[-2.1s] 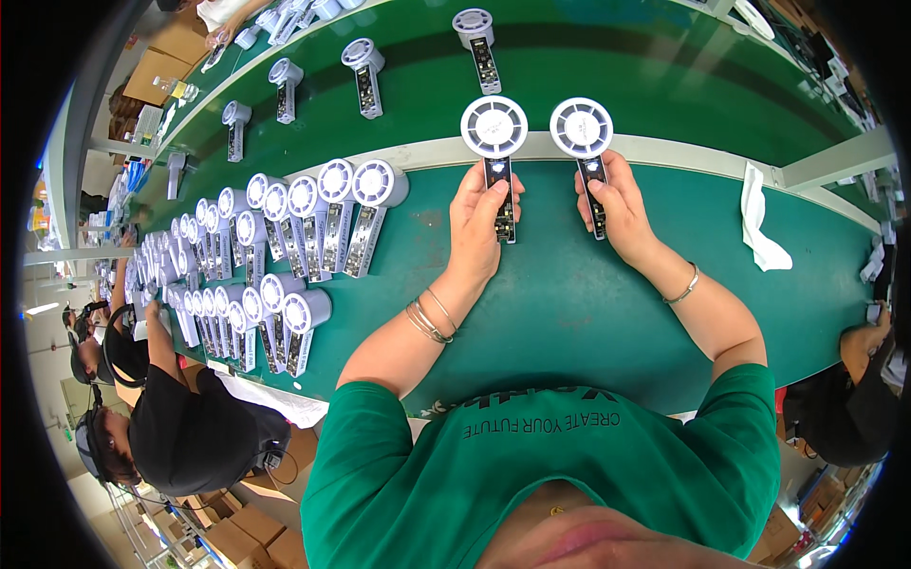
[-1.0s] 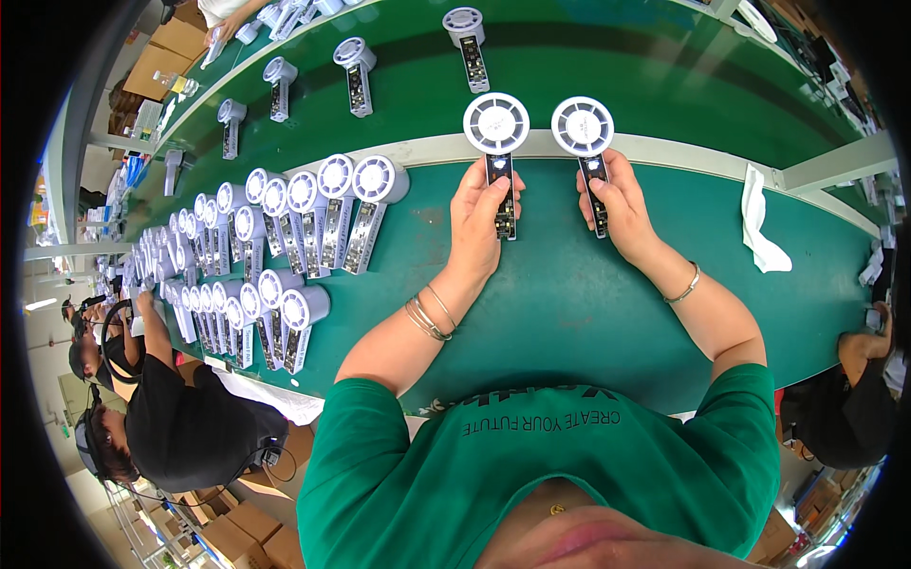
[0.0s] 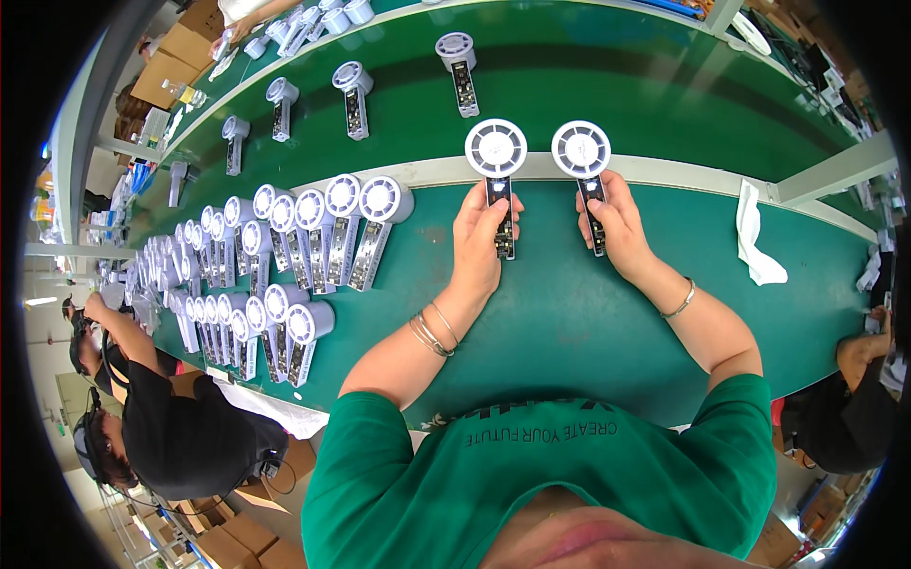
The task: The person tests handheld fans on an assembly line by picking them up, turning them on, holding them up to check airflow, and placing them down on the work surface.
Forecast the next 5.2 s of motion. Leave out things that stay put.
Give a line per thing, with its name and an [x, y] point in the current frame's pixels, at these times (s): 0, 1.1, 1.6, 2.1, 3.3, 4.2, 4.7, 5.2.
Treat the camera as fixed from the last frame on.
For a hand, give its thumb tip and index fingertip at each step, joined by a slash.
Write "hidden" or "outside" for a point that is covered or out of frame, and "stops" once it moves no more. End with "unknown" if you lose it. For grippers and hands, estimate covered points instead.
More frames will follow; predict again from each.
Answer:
lavender handheld fan: [498, 179] hidden [498, 178] [498, 179] [198, 488] [472, 308] [361, 266] [222, 409]
lavender handheld fan: [587, 179] [585, 177] [587, 177] [588, 177] hidden [639, 295] [836, 258] [892, 359]

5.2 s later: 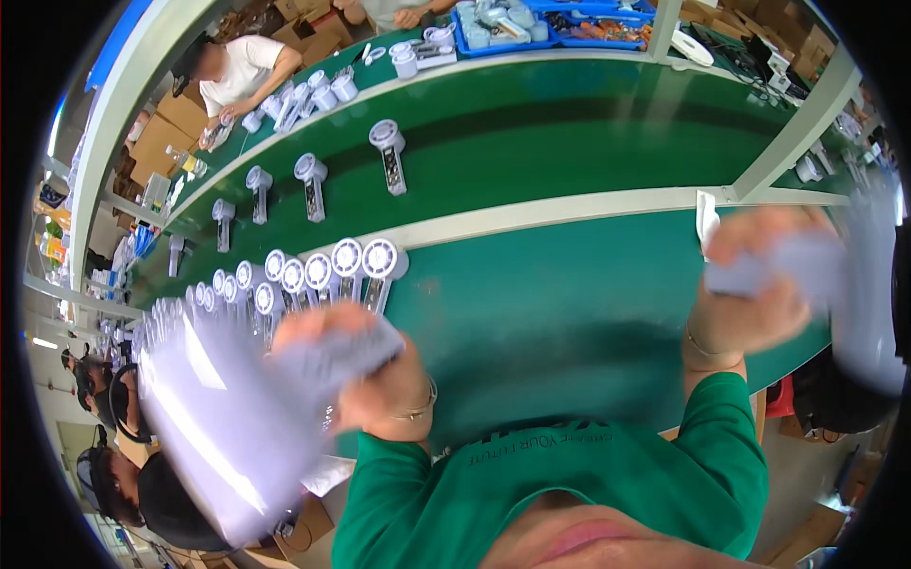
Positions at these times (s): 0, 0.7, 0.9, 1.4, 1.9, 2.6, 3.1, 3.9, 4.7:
lavender handheld fan: [263, 398] [282, 467] [459, 244] [486, 333] [236, 338] [233, 384] [281, 467] [231, 454] [215, 442]
lavender handheld fan: [840, 277] [843, 336] [698, 207] [617, 325] [849, 220] [851, 360] [826, 396] [860, 237] [846, 263]
left hand: [324, 355]/[270, 366] [352, 398]/[313, 346] [445, 307]/[414, 259] [469, 362]/[469, 335] [274, 399]/[247, 335] [276, 340]/[282, 279] [312, 419]/[275, 366] [281, 472]/[215, 409] [288, 477]/[248, 387]
right hand: [802, 338]/[834, 261] [810, 316]/[831, 245] [684, 288]/[693, 234] [640, 354]/[637, 319] [837, 318]/[844, 269] [815, 285]/[815, 234] [779, 389]/[824, 307] [835, 346]/[848, 277] [768, 309]/[771, 234]

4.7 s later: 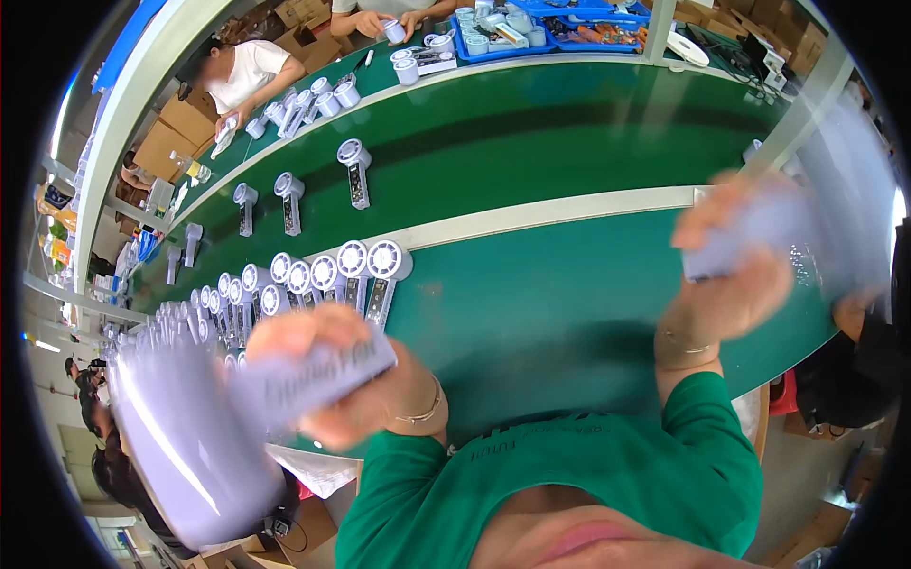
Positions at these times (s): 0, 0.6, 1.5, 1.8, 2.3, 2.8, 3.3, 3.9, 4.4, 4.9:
lavender handheld fan: [235, 413] [208, 372] [259, 416] [292, 474] [445, 135] [438, 152] [420, 141] [412, 152] [405, 157] [405, 157]
lavender handheld fan: [804, 220] [590, 329] [811, 382] [802, 388] [562, 80] [522, 98] [498, 112] [485, 125] stops
lavender handheld fan: hidden [746, 153] [746, 153] [746, 153] [746, 153] [746, 153] [746, 153] [745, 149] [661, 94] [596, 220]
left hand: [303, 447]/[268, 362] [240, 414]/[202, 330] [291, 462]/[235, 383] [313, 455]/[253, 387] [436, 156]/[435, 146] [438, 163]/[437, 160] [454, 146]/[441, 152] [472, 146]/[445, 126] [565, 178]/[540, 134] [571, 237]/[567, 236]
right hand: [741, 278]/[740, 210] [613, 352]/[606, 324] [758, 410]/[805, 292] [745, 415]/[769, 278] [559, 110]/[559, 86] [520, 112]/[521, 107] [511, 131]/[521, 123] [718, 159]/[724, 136] [618, 118]/[639, 104] [771, 126]/[775, 124]

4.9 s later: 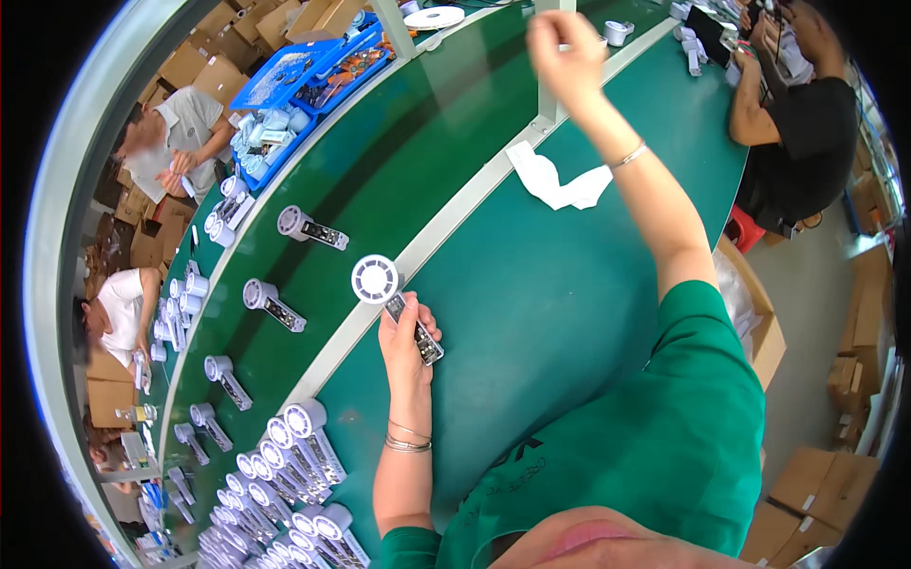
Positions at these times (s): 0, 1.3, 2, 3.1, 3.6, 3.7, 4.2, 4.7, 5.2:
lavender handheld fan: [390, 300] [398, 302] [402, 302] [294, 425] [298, 417] [299, 413] [303, 405] stops
lavender handheld fan: hidden hidden [622, 41] [427, 242] [396, 264] [399, 263] [400, 274] stops
left hand: [412, 299]/[412, 297] [452, 303]/[443, 300] [448, 306]/[442, 291] [346, 353]/[344, 338] [351, 354]/[344, 342] stops
right hand: [531, 29]/[535, 23] [562, 52]/[562, 37] [607, 54]/[629, 37] [419, 284]/[417, 283] [391, 296]/[388, 301] [395, 298]/[389, 300] [400, 308]/[391, 304] stops

